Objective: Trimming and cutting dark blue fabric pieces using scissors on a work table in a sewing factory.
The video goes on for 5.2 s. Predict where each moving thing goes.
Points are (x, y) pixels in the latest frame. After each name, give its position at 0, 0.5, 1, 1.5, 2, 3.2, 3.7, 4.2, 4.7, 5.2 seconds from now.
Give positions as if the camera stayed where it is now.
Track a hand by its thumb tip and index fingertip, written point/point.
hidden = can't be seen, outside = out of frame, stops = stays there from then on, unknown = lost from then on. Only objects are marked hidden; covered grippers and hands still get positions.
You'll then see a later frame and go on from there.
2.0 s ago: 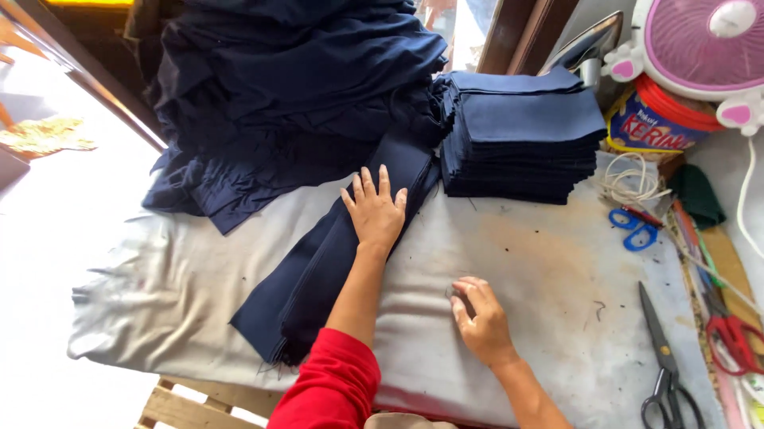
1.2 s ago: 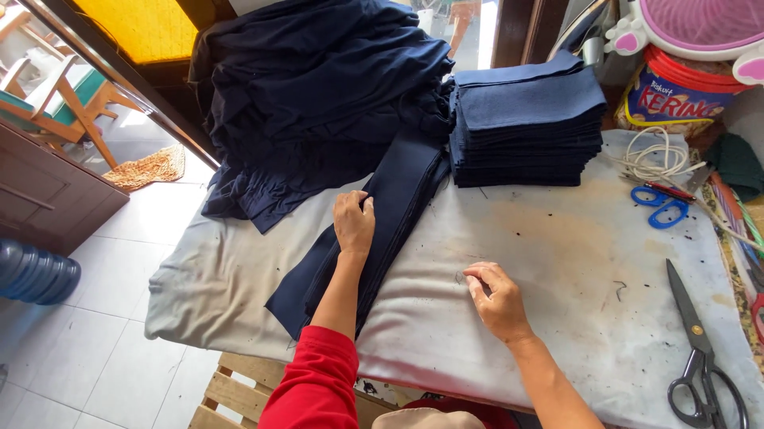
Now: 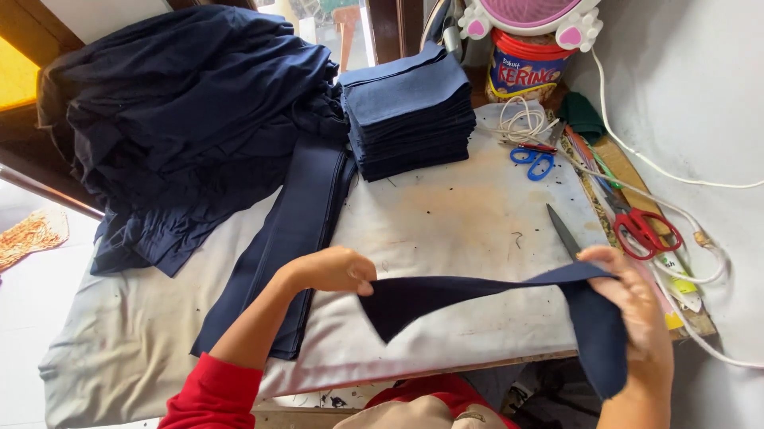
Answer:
dark blue fabric strip: (501, 286) (483, 289) (479, 272) (444, 222) (493, 207) (496, 224) (496, 219) stops
large black tailor's scissors: (573, 249) (573, 249) (573, 249) (573, 249) (573, 249) (587, 308) (549, 377) (528, 378) (523, 373) (523, 372)
left hand: (366, 291)/(365, 290) (472, 289)/(492, 267) (462, 271)/(440, 302) (420, 226)/(429, 211) (484, 212)/(477, 199) (492, 304)/(500, 290) (498, 303)/(500, 287) (499, 310)/(508, 289) stops
right hand: (584, 279)/(585, 257) (547, 289)/(519, 267) (532, 281)/(531, 254) (479, 297)/(474, 291) (494, 268)/(501, 260) (577, 357)/(596, 340) (540, 422)/(525, 413) outside/(505, 427) (522, 421)/(505, 421) (517, 414)/outside

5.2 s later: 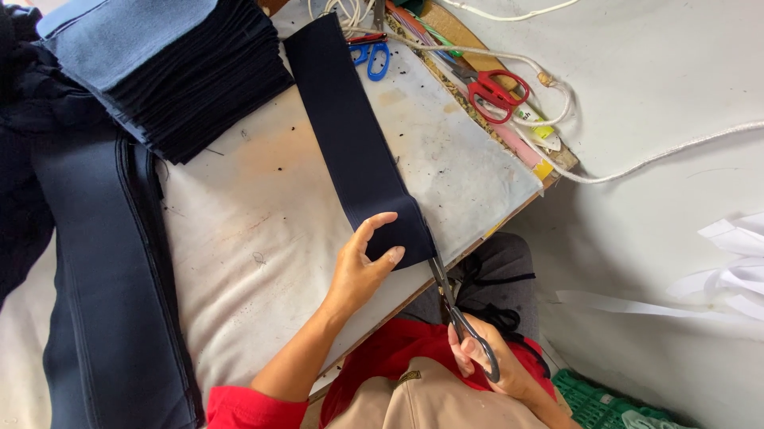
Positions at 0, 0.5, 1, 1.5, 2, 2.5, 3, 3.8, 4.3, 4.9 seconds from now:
large black tailor's scissors: (446, 294) (448, 292) (447, 291) (440, 282) (442, 280) (439, 284) (430, 265) (428, 266) (421, 257) (419, 271)
left hand: (396, 251)/(398, 221) (397, 250)/(397, 219) (398, 249)/(385, 203) (393, 246)/(381, 199) (393, 247)/(384, 201) (388, 238)/(380, 201) (392, 246)/(382, 202) (385, 236)/(378, 203) (379, 237)/(366, 195) (366, 223)/(367, 203)
right hand: (456, 341)/(458, 353) (448, 336)/(463, 353) (460, 334)/(454, 348) (455, 321)/(447, 331) (448, 315)/(454, 333) (439, 324)/(458, 341) (435, 293)/(435, 315) (432, 302)/(439, 319) (435, 292)/(426, 307) (449, 296)/(427, 316)

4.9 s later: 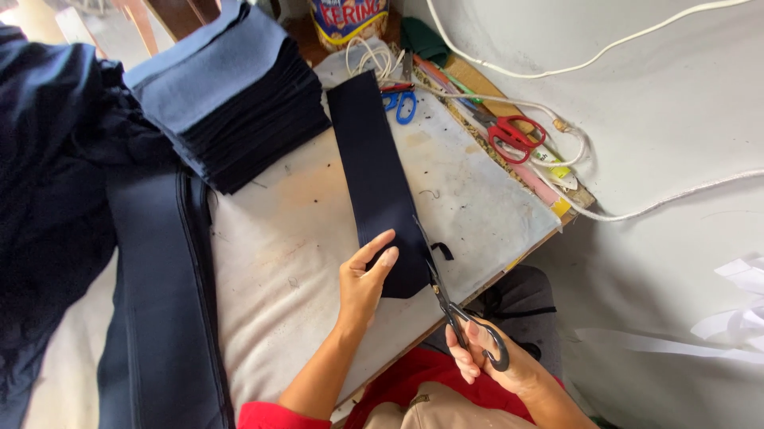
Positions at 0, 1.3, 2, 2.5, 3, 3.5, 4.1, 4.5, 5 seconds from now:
dark blue fabric strip: (378, 182) (380, 181) (381, 180) (381, 184) (382, 184) (375, 190) (377, 194) stops
large black tailor's scissors: (443, 298) (445, 285) (444, 278) (442, 272) (442, 271) (434, 274) (437, 271) (433, 273) (438, 268)
left hand: (394, 252)/(394, 233) (408, 256)/(403, 222) (407, 254)/(391, 212) (407, 257)/(393, 213) (407, 258)/(393, 213) (390, 242)/(388, 209) (399, 253)/(391, 207) (394, 247)/(385, 204) (402, 257)/(390, 208)
right hand: (470, 323)/(448, 343) (453, 307)/(446, 331) (445, 306)/(451, 330) (445, 290)/(441, 316) (437, 294)/(445, 319) (433, 302)/(452, 327) (433, 292)/(441, 318) (432, 300)/(437, 322) (435, 285)/(440, 312)

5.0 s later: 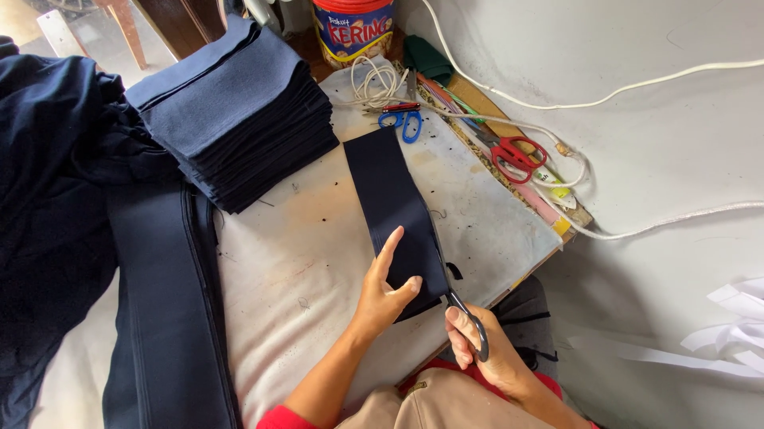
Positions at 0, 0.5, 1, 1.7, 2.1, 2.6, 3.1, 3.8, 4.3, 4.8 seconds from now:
dark blue fabric strip: (393, 222) (392, 227) (398, 236) (398, 236) (396, 236) (393, 243) (386, 246) (404, 266) (399, 290) (398, 291)
large black tailor's scissors: (450, 290) (446, 294) (450, 290) (449, 289) (448, 292) (448, 301) (469, 285) (486, 284) (479, 288) (471, 312)
left hand: (415, 279)/(402, 230) (400, 261)/(400, 235) (411, 277)/(400, 230) (410, 277)/(400, 230) (409, 274)/(398, 230) (389, 260)/(392, 228) (379, 255)/(370, 216) (382, 296)/(404, 248) (383, 252)/(379, 221) (382, 258)/(382, 215)
right hand: (448, 307)/(452, 333) (442, 317)/(450, 341) (450, 308)/(449, 336) (448, 309)/(448, 335) (444, 311)/(452, 337) (445, 332)/(471, 349) (480, 326)/(467, 317) (480, 318)/(482, 330) (480, 317)/(474, 326) (484, 331)/(485, 349)

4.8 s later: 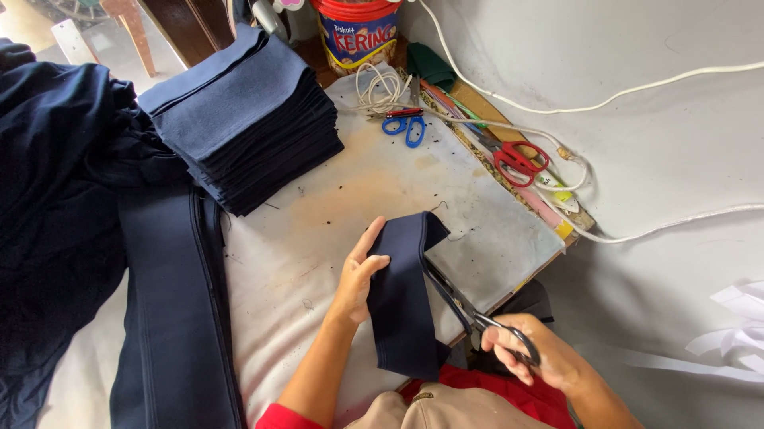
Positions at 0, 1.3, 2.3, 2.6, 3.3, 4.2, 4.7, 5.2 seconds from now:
dark blue fabric strip: (401, 293) (404, 273) (405, 278) (406, 277) (403, 277) (406, 279) stops
large black tailor's scissors: (474, 315) (465, 331) (453, 304) stops
left hand: (386, 260)/(385, 218) (404, 259)/(379, 218) (411, 271)/(381, 217) (415, 275)/(386, 220) (413, 271)/(380, 218) (412, 276)/(392, 224) (415, 279)/(395, 224) (406, 262)/(395, 228)
right hand: (487, 333)/(488, 352) (476, 372)/(476, 380) (465, 352)/(460, 355) (465, 334)/(456, 349) (450, 337)/(469, 357) (457, 327)/(453, 345) (451, 323)/(462, 345) (448, 331)/(462, 351)

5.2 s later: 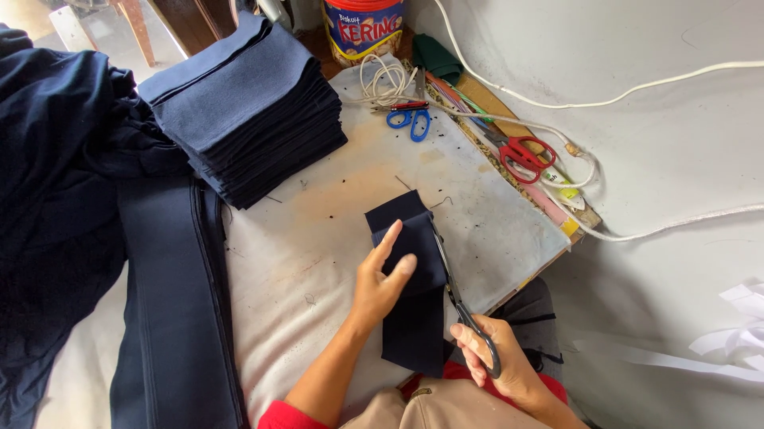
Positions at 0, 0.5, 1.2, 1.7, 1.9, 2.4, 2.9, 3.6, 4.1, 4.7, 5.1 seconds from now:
dark blue fabric strip: (413, 279) (418, 281) (414, 285) (418, 280) (417, 281) (416, 286) (420, 288) (422, 290) (426, 294) (383, 263) (369, 250)
large black tailor's scissors: (456, 299) (458, 296) (455, 299) (459, 294) (458, 294) (457, 300) (457, 295) (459, 294) (465, 287) (481, 218) (483, 190)
left hand: (410, 258)/(399, 223) (416, 269)/(395, 220) (406, 254)/(392, 220) (416, 275)/(401, 221) (417, 275)/(400, 220) (406, 257)/(396, 222) (418, 278)/(407, 224) (418, 280)/(411, 225) (424, 288)/(422, 232) (345, 229)/(303, 194) (315, 216)/(268, 193)
right hand: (451, 328)/(465, 348) (463, 318)/(460, 343) (452, 326)/(464, 348) (467, 316)/(454, 338) (463, 314)/(457, 341) (452, 326)/(459, 346) (467, 316)/(453, 339) (458, 315)/(460, 341) (464, 308)/(462, 334) (467, 252)/(477, 256) (438, 274)/(439, 249)

